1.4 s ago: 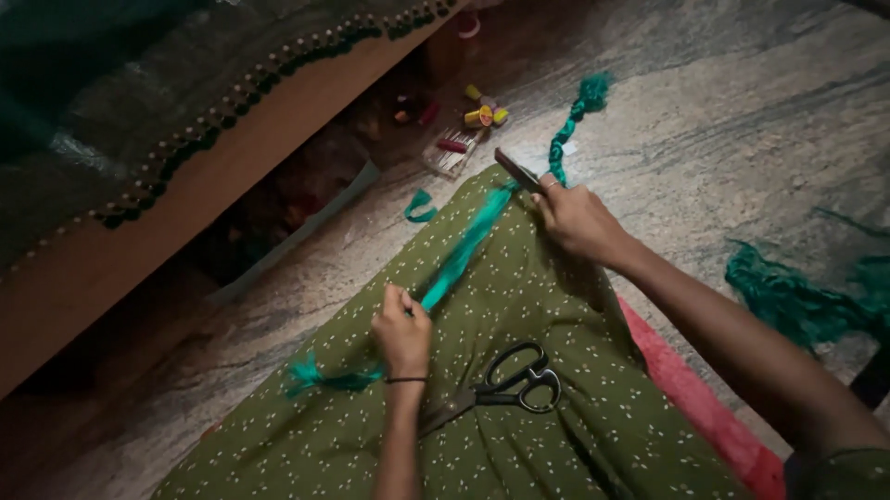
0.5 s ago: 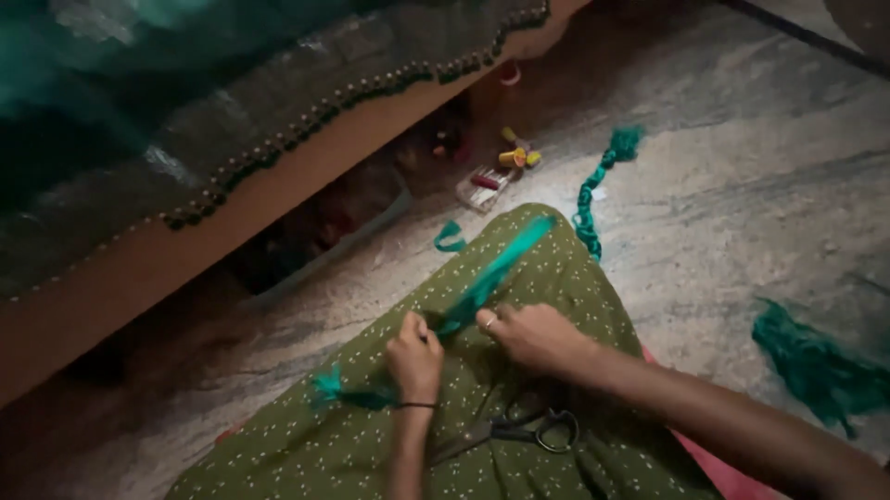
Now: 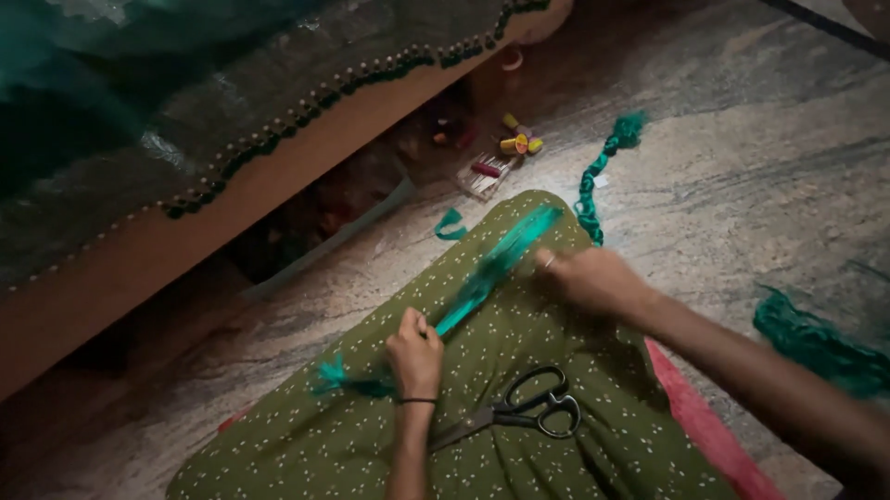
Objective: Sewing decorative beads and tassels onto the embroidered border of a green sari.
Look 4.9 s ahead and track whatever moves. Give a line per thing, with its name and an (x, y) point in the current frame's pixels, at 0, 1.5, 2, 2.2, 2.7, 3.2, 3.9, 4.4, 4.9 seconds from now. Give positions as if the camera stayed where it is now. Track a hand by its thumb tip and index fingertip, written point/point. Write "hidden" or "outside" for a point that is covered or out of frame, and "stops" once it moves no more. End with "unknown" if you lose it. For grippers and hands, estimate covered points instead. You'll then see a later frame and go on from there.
loose teal silk thread bundle: (466, 300) (291, 470) (321, 475) (303, 494) (302, 484) outside outside outside outside
dark brown comb: (517, 261) (444, 442) stops
left hand: (426, 325)/(421, 323) outside outside unknown
right hand: (560, 258)/(552, 256) (394, 374)/(396, 380) (388, 392)/(390, 390) (390, 389)/(395, 391) (383, 400)/(388, 400) (383, 386)/(384, 381) (399, 397)/(405, 403) (402, 404)/(408, 402) (400, 395)/(400, 397)

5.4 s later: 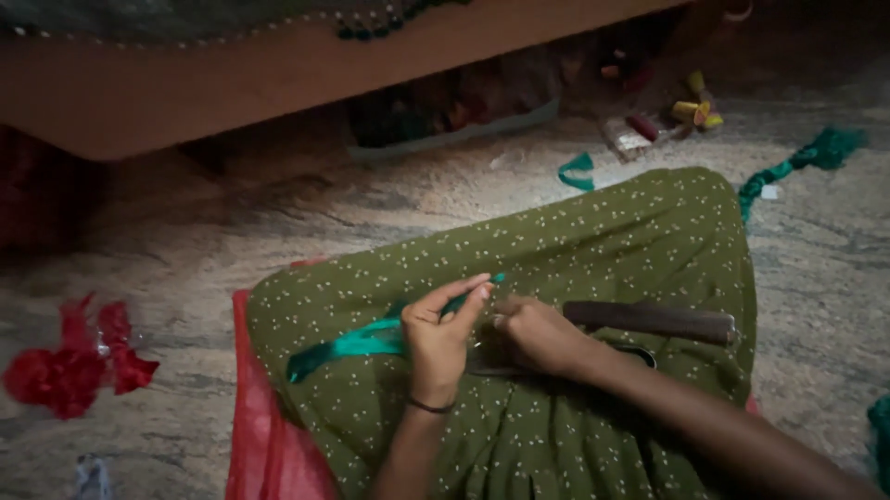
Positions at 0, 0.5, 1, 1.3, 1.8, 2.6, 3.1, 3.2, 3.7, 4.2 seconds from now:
loose teal silk thread bundle: (378, 337) (373, 339) (375, 345) (372, 347) (368, 351) (361, 365) (362, 358) (360, 366) (355, 374) (360, 369)
silver sewing needle: (505, 299) (509, 258) (504, 281) (500, 282) (496, 274) (479, 277) (474, 276) hidden hidden hidden
left hand: (481, 291)/(483, 277) (483, 285)/(488, 282) (481, 285)/(485, 283) (479, 287)/(483, 284) (470, 276)/(475, 273) (454, 281)/(457, 275) (452, 274)/(457, 268) (458, 273)/(462, 271) (463, 268)/(472, 262) (498, 298)/(493, 262)
right hand: (509, 338)/(502, 329) (527, 269)/(522, 267) (520, 284)/(526, 286) (519, 283)/(527, 286) (510, 282)/(517, 284) (492, 283)/(495, 289) (486, 291)/(479, 277) (484, 280)/(473, 252) (482, 274)/(479, 264) (503, 271)/(497, 272)

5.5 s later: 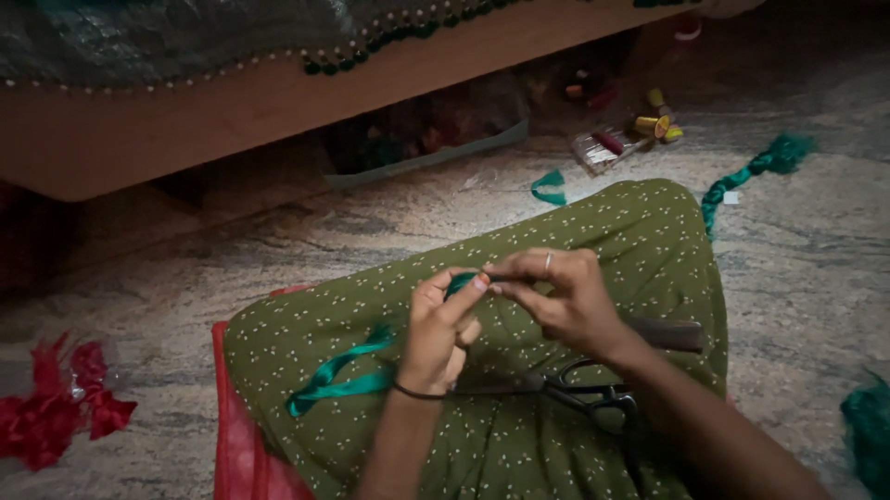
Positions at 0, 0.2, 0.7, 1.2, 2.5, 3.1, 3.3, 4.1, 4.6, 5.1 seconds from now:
loose teal silk thread bundle: (350, 386) (354, 392) (534, 264) (636, 235) (619, 241) (594, 281) (591, 282) (599, 241) stops
silver sewing needle: hidden hidden hidden hidden (645, 233) (636, 241) (630, 241) (622, 238) (644, 229) (620, 228)
left hand: (478, 281)/(474, 281) (480, 277)/(476, 269) (559, 270)/(549, 250) (641, 234)/(633, 237) (609, 236)/(595, 228) (616, 242)/(607, 242) (610, 247)/(599, 251) (611, 236)/(599, 232) (585, 241)/(581, 247) (608, 228)/(600, 223)
right hand: (498, 289)/(487, 271) (505, 270)/(498, 262) (563, 255)/(557, 259) (659, 257)/(650, 254) (655, 247)/(663, 249) (642, 248)/(654, 249) (637, 248)/(657, 258) (632, 253)/(645, 259) (643, 240)/(650, 246) (625, 241)/(631, 237)

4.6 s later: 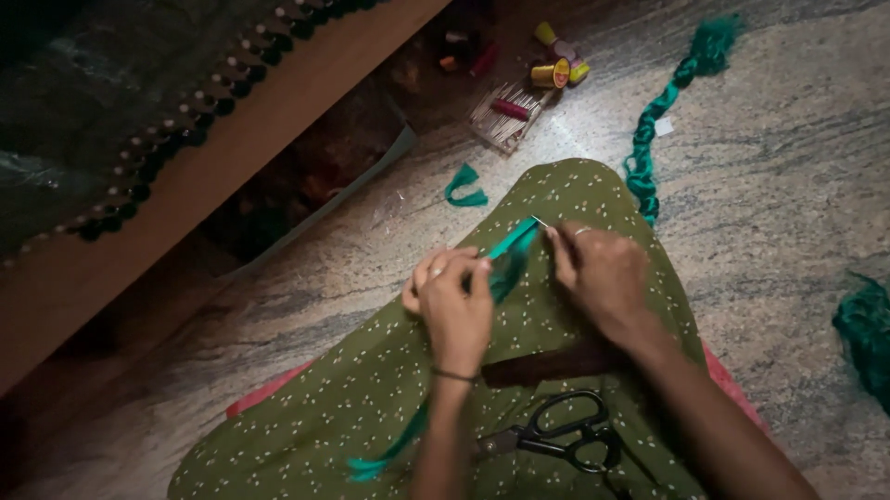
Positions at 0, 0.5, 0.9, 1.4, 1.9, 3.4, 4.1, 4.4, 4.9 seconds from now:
loose teal silk thread bundle: (509, 257) (499, 269) (476, 247) (500, 186) (500, 243) (610, 124) (592, 234) (556, 265) (533, 266)
dark brown comb: (553, 365) (553, 365) (553, 365) (553, 365) (553, 365) (525, 376) (564, 262) (588, 254) (544, 235)
silver sewing needle: (544, 224) (510, 242) (516, 200) (516, 103) (490, 133) outside hidden hidden hidden
left hand: (482, 264)/(483, 269) (496, 248)/(488, 241) (454, 252)/(452, 254) (456, 222)/(440, 196) (477, 152)/(490, 135) outside (551, 283)/(562, 284) (508, 292)/(520, 293) (495, 292)/(507, 290)
right hand: (547, 238)/(557, 240) (520, 257)/(526, 248) (531, 222)/(527, 212) (542, 112)/(542, 104) (496, 109)/(502, 99) (554, 376)/(571, 348) (605, 273)/(606, 257) (612, 238)/(610, 232) (595, 237)/(586, 224)

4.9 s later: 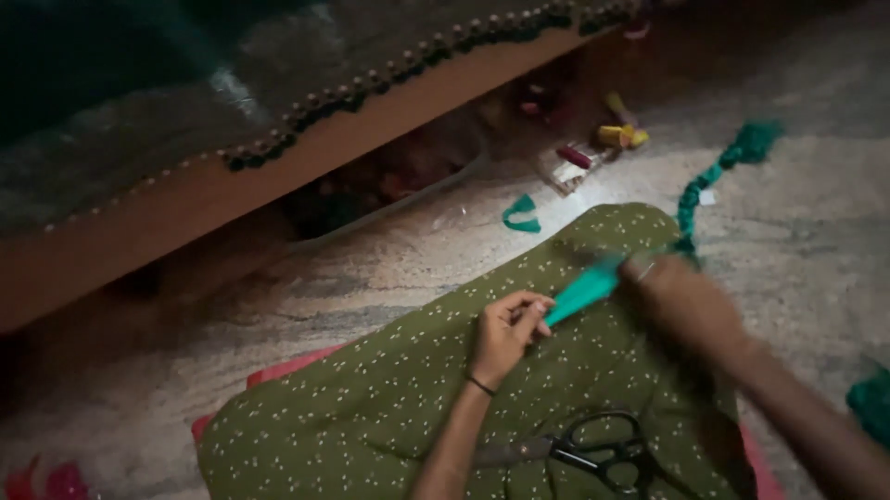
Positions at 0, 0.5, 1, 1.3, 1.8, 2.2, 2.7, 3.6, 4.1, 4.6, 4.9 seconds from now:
loose teal silk thread bundle: (583, 292) (594, 290) (604, 278) (608, 279) (591, 285) (579, 289) (593, 281) (603, 268) stops
dark brown comb: (605, 262) (642, 256) (646, 191) (756, 169) (693, 218) (636, 241) (646, 228) (723, 191) (590, 277) (545, 328) (696, 219)
left hand: (543, 308)/(553, 309) (534, 317)/(543, 318) (545, 316)/(549, 315) (518, 308)/(522, 303) (504, 308)/(506, 300) (519, 308)/(518, 299) (533, 307)/(530, 298) (515, 301)/(513, 294) (510, 298)/(507, 291) (504, 296)/(500, 294) (502, 300)/(498, 299)
right hand: (644, 277)/(636, 264) (681, 264)/(669, 244) (656, 249)/(648, 221) (745, 201)/(764, 178) (706, 243)/(717, 234) (667, 246)/(668, 231) (669, 238)/(675, 227) (701, 224)/(702, 215) (633, 296)/(614, 278) (602, 336)/(584, 313) (699, 256)/(704, 250)

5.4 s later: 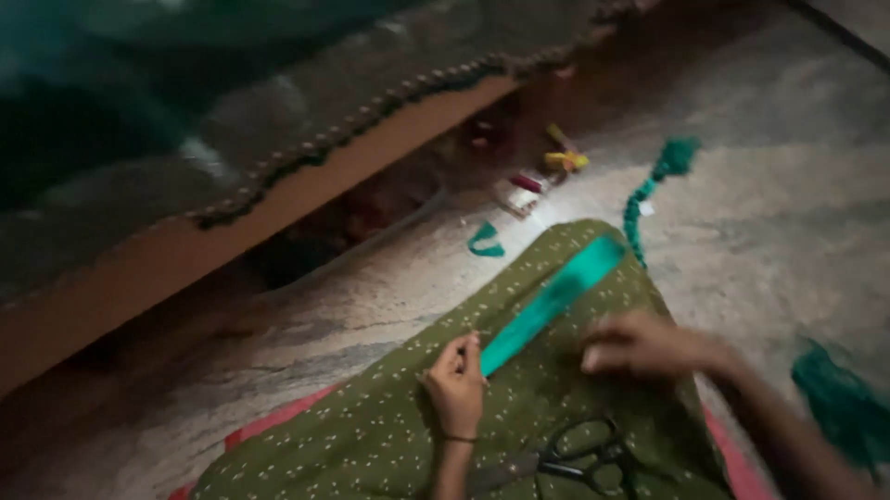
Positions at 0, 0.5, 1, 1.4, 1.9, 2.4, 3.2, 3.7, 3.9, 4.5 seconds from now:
loose teal silk thread bundle: (553, 300) (500, 308) (480, 306) (433, 315) (213, 285) (299, 343) (284, 327) (241, 334) (240, 340) (236, 342)
dark brown comb: (575, 322) (525, 420) stops
silver sewing needle: (439, 307) (395, 295) hidden hidden hidden hidden hidden hidden hidden hidden
green sari with beaded silver border: (216, 90) (216, 90) (186, 127) (172, 152) (52, 194) (97, 148) (77, 159) (22, 194) (22, 200) (24, 205)
left hand: (471, 338)/(471, 334) (293, 298)/(296, 292) (211, 251)/(215, 240) (224, 294)/(232, 291) (201, 349)/(198, 344) (214, 263)/(214, 251) (214, 283)/(226, 285) (197, 330)/(197, 325) stops
right hand: (592, 349)/(587, 333) (378, 306)/(373, 307) (379, 325)/(369, 320) (297, 305)/(287, 286) (219, 315)/(209, 309) (275, 311)/(266, 301) (251, 298)/(242, 289) (221, 304)/(207, 302) stops

